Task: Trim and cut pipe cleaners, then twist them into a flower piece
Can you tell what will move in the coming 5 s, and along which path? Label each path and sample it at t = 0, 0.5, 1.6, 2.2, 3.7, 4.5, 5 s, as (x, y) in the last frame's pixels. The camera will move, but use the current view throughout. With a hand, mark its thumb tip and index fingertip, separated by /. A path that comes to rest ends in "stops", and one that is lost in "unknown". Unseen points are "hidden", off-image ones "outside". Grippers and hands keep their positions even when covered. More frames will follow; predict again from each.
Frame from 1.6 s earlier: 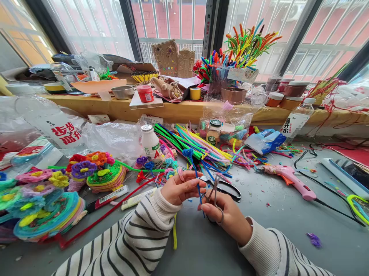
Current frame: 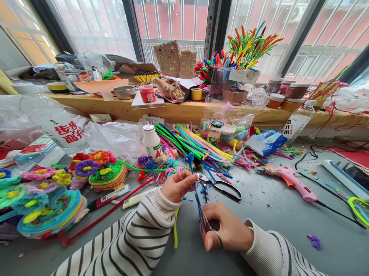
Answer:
left hand: (198, 178)/(192, 182) (193, 172)/(189, 174) (195, 176)/(189, 179) (192, 173)/(185, 177) (194, 175)/(191, 176) stops
right hand: (207, 246)/(209, 242) (198, 232)/(217, 235) (206, 244)/(206, 242) (205, 233)/(208, 242) (195, 239)/(206, 234) (201, 237)/(206, 236) (200, 234)/(209, 235)

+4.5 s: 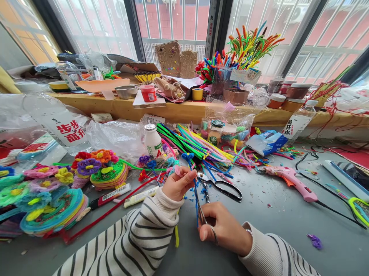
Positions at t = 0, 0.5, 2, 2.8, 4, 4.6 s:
blue pipe cleaner flower with stem: (195, 186) (195, 185) (196, 187) (195, 184) (195, 183) (191, 180)
left hand: (196, 173)/(191, 176) (195, 173)/(191, 176) (196, 175)/(191, 180) (195, 173)/(192, 177) (196, 173)/(196, 174) (188, 168)/(190, 168)
right hand: (202, 235)/(207, 234) (201, 232)/(210, 234) (210, 235)/(204, 238) (201, 227)/(214, 236) (202, 237)/(217, 233) (211, 233)/(210, 242)

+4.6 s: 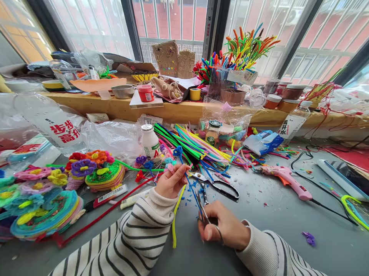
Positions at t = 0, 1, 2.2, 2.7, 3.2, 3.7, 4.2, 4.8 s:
left hand: (185, 169)/(188, 169) (190, 172)/(190, 166) (190, 170)/(189, 164) (192, 173)/(191, 167) (190, 171)/(189, 166) (192, 173)/(188, 171) (189, 172)/(187, 169) (185, 168)/(182, 165)
right hand: (207, 233)/(207, 242) (197, 238)/(211, 236) (204, 230)/(202, 239) (195, 237)/(212, 234) (202, 223)/(206, 237) (202, 233)/(199, 240) (202, 244)/(205, 245) (194, 235)/(212, 239)

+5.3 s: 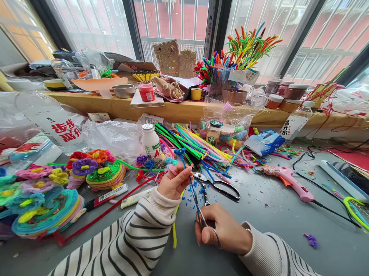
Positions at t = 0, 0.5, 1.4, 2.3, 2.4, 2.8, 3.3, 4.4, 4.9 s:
blue pipe cleaner flower with stem: (190, 180) (189, 179) (192, 183) (193, 181) (194, 183) (195, 187) (193, 188) (196, 186) (192, 184)
left hand: (190, 172)/(187, 169) (191, 172)/(187, 169) (195, 174)/(190, 173) (193, 174)/(190, 176) (193, 175)/(190, 179) (196, 176)/(191, 182) (196, 176)/(192, 181) (197, 179)/(191, 183) (195, 175)/(186, 180)
right hand: (205, 237)/(203, 243) (200, 237)/(211, 240) (203, 237)/(206, 243) (205, 236)/(201, 241) (209, 237)/(201, 244) (208, 239)/(201, 243) (197, 244)/(215, 233) (208, 243)/(208, 246) (198, 233)/(215, 236)

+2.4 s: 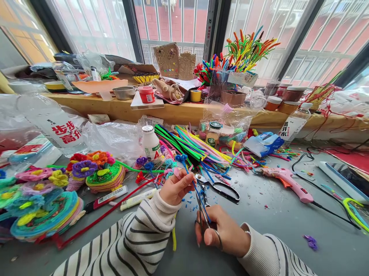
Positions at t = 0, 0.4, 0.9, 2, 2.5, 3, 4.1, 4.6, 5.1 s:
right hand: (208, 239)/(200, 246) (207, 241)/(201, 245) (196, 246)/(215, 235) (208, 245)/(207, 248) (197, 235)/(214, 238) (206, 245)/(204, 247) (207, 244)/(207, 248) (198, 243)/(215, 235) (204, 237)/(214, 238)

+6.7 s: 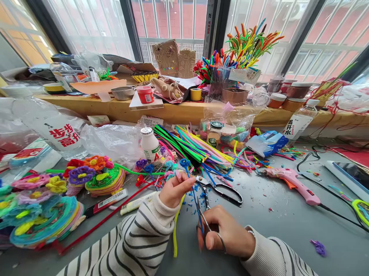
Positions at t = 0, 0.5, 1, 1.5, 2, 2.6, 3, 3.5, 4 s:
left hand: (195, 180)/(188, 186) (196, 181)/(188, 186) (197, 181)/(189, 185) (197, 181)/(189, 186) (193, 178)/(189, 180) (190, 175)/(191, 177) (191, 176)/(189, 179) (195, 179)/(192, 183) (198, 181)/(191, 190)

